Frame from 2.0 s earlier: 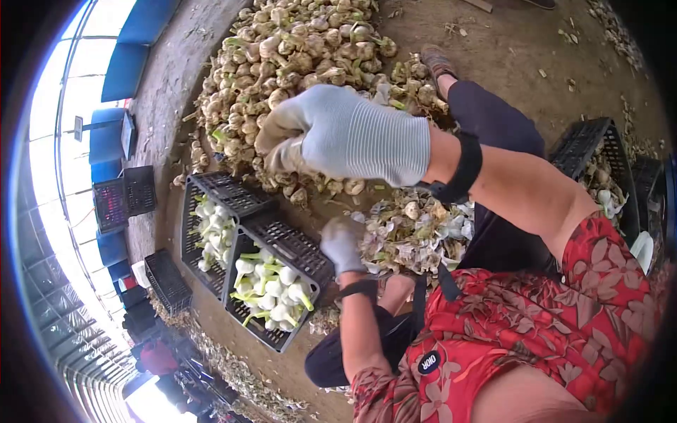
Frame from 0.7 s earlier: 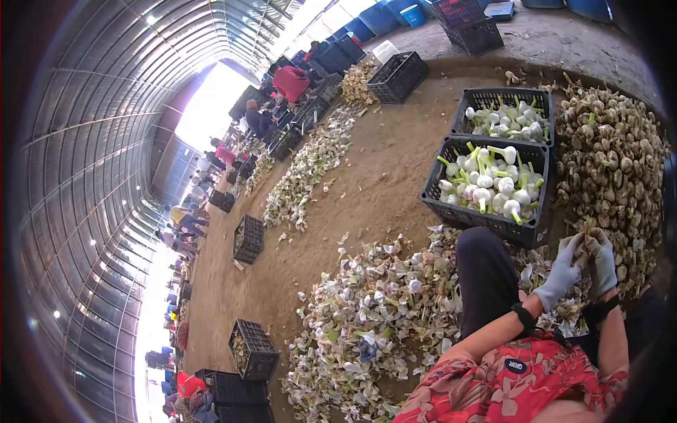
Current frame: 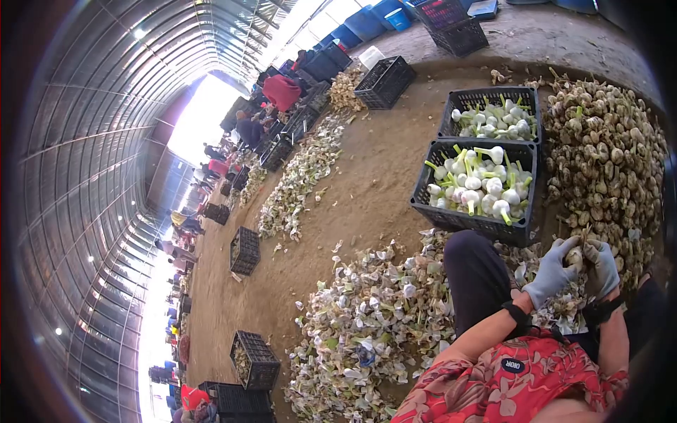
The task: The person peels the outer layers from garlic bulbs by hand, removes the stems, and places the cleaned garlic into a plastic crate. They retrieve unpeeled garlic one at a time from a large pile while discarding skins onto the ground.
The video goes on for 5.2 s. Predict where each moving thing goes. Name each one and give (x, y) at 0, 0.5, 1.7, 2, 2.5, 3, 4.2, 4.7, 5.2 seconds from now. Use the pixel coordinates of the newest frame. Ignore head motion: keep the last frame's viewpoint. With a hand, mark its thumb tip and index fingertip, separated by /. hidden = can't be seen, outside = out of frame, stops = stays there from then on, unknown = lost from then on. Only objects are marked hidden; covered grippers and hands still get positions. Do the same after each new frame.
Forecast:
garlic bulb with green stem: (574, 257) (578, 256) (579, 254) (580, 258) (582, 248) (574, 252) (595, 227) (599, 231) (606, 230)
left hand: (576, 265)/(574, 235) (576, 264)/(581, 230) (573, 251)/(578, 235) (577, 261)/(579, 229) (572, 238)/(574, 234) (575, 248)/(571, 237) (595, 222)/(599, 210) (598, 225)/(603, 219) (603, 228)/(609, 224)
right hand: (586, 244)/(581, 243) (589, 246)/(583, 243) (587, 249)/(581, 250) (591, 243)/(584, 243) (595, 240)/(591, 234) (588, 245)/(583, 236) (601, 239)/(603, 229) (607, 218)/(610, 214) (625, 201)/(626, 194)

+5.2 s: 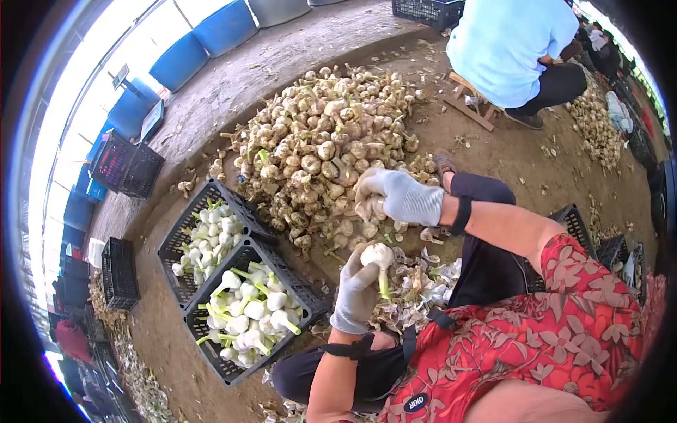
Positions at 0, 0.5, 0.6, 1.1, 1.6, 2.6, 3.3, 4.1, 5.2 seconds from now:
garlic bulb with green stem: (377, 257) (350, 240) (351, 240) (343, 239) (349, 243) (356, 238) (381, 250) (253, 250) hidden
small garlic bulb with stem: hidden hidden hidden hidden hidden hidden hidden (376, 142) (356, 263)
left hand: (372, 265)/(374, 243) (338, 238)/(355, 234) (337, 236)/(355, 233) (333, 237)/(349, 233) (335, 243)/(353, 236) (363, 241)/(322, 227) (383, 256)/(383, 248) (254, 264)/(265, 249) (367, 261)/(345, 253)
right hand: (370, 207)/(364, 199) (353, 236)/(353, 232) (353, 232)/(356, 232) (357, 235)/(348, 227) (358, 232)/(355, 226) (363, 240)/(346, 227) (366, 231)/(362, 234) (381, 144)/(378, 149) (372, 235)/(372, 230)

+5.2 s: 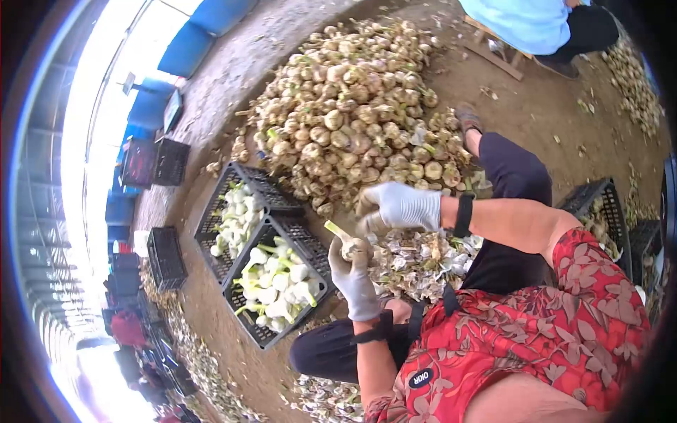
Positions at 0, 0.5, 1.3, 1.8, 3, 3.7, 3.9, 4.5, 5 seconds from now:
small garlic bulb with stem: (353, 249) (363, 260) (346, 248) (352, 258) (321, 245) (310, 238) (333, 240) (337, 268) (333, 283)
large garlic bulb with thick stem: hidden hidden hidden hidden hidden (446, 175) (434, 178) (331, 246) (322, 253)
left hand: (362, 247)/(345, 237) (373, 265)/(354, 242) (324, 255)/(335, 240) (328, 260)/(349, 232) (301, 243)/(308, 231) (295, 217)/(298, 206) (327, 217)/(326, 206) (355, 255)/(313, 234) (292, 258)/(330, 239)
right hand: (358, 228)/(364, 217) (363, 247)/(359, 245) (357, 243)/(351, 233) (371, 201)/(366, 192) (364, 223)/(367, 223) (446, 174)/(455, 167) (431, 167)/(436, 166) (330, 235)/(329, 234) (337, 237)/(332, 230)

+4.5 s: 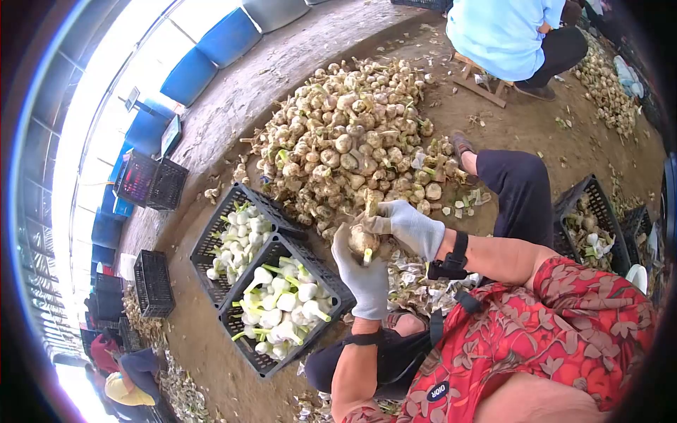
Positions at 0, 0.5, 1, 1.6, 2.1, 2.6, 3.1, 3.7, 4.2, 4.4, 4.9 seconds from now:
small garlic bulb with stem: (367, 260) (365, 275) (359, 268) (363, 279) (374, 286) (369, 283) (354, 288) (307, 294) hidden hidden hidden
large garlic bulb with thick stem: (363, 237) (352, 247) (348, 239) (375, 257) (372, 254) (362, 256) (339, 263) (291, 288) hidden hidden hidden
left hand: (384, 248)/(344, 227) (324, 250)/(360, 233) (340, 252)/(354, 237) (363, 268)/(373, 248) (371, 261)/(366, 244) (347, 256)/(364, 246) (319, 263)/(339, 248) (286, 277)/(279, 282) (389, 211)/(381, 207) (402, 225)/(391, 214) (405, 227)/(379, 218)
right hand: (365, 221)/(360, 225) (366, 229)/(361, 225) (379, 224)/(372, 226) (410, 236)/(407, 223) (393, 248)/(390, 242) (384, 271)/(382, 265) (456, 287)/(447, 288) (385, 188)/(373, 182) (425, 101)/(417, 103) (428, 108)/(418, 108) (395, 210)/(401, 205)

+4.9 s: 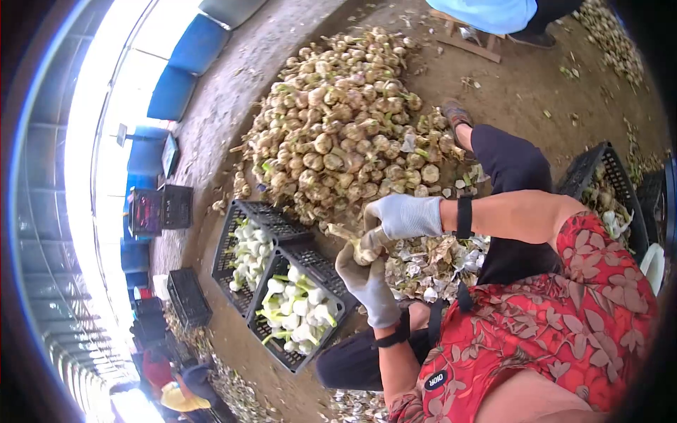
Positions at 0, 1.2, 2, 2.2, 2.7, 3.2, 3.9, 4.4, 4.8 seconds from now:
garlic bulb with long green stem: (364, 251) (368, 286) (362, 294) (368, 294) (364, 312) (371, 309) (368, 303) (368, 306) (359, 309)
left hand: (379, 254)/(353, 245) (347, 299)/(362, 279) (352, 296)/(362, 288) (356, 297)/(367, 286) (343, 323)/(360, 297) (359, 311)/(367, 294) (364, 299)/(371, 289) (350, 308)/(359, 292) (353, 305)/(356, 296)
right hand: (363, 242)/(376, 226) (387, 279)/(384, 271) (385, 290)/(368, 267) (374, 286)/(371, 280) (392, 297)/(377, 285) (391, 303)/(381, 296) (388, 300)/(387, 296) (367, 277)/(360, 277) (375, 308)/(377, 297)

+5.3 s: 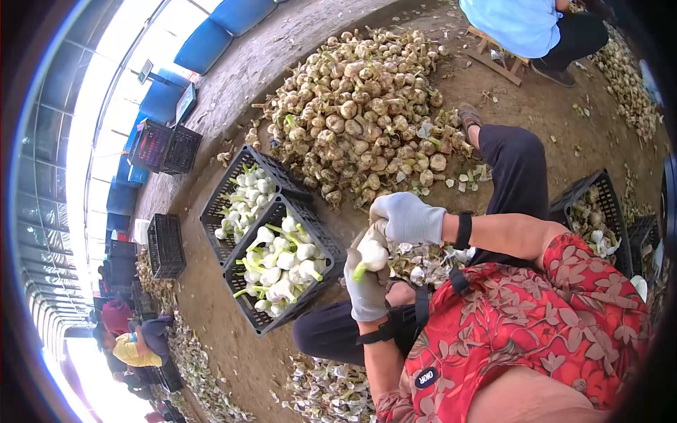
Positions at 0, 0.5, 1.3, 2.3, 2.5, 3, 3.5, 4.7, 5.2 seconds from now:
garlic bulb with long green stem: (373, 254) (357, 237) (312, 221) (374, 237) (372, 238) (372, 244) (382, 243) (377, 239) (388, 240)
garlic bulb with dry brown stem: hidden hidden (449, 171) (361, 202) (369, 208) (352, 214) (365, 209) (370, 203) (377, 209)
left hand: (351, 247)/(371, 232) (349, 246)/(349, 226) (297, 201)/(303, 190) (374, 208)/(357, 190) (388, 218)/(356, 195) (362, 218)/(355, 202) (367, 214)/(366, 199) (351, 208)/(377, 199) (378, 208)/(377, 201)
right hand: (381, 229)/(376, 222) (375, 236)/(370, 229) (444, 177)/(446, 175) (375, 203)/(378, 184) (359, 206)/(373, 198) (371, 193)/(361, 194) (368, 194)/(369, 197) (386, 187)/(376, 177) (388, 198)/(384, 195)

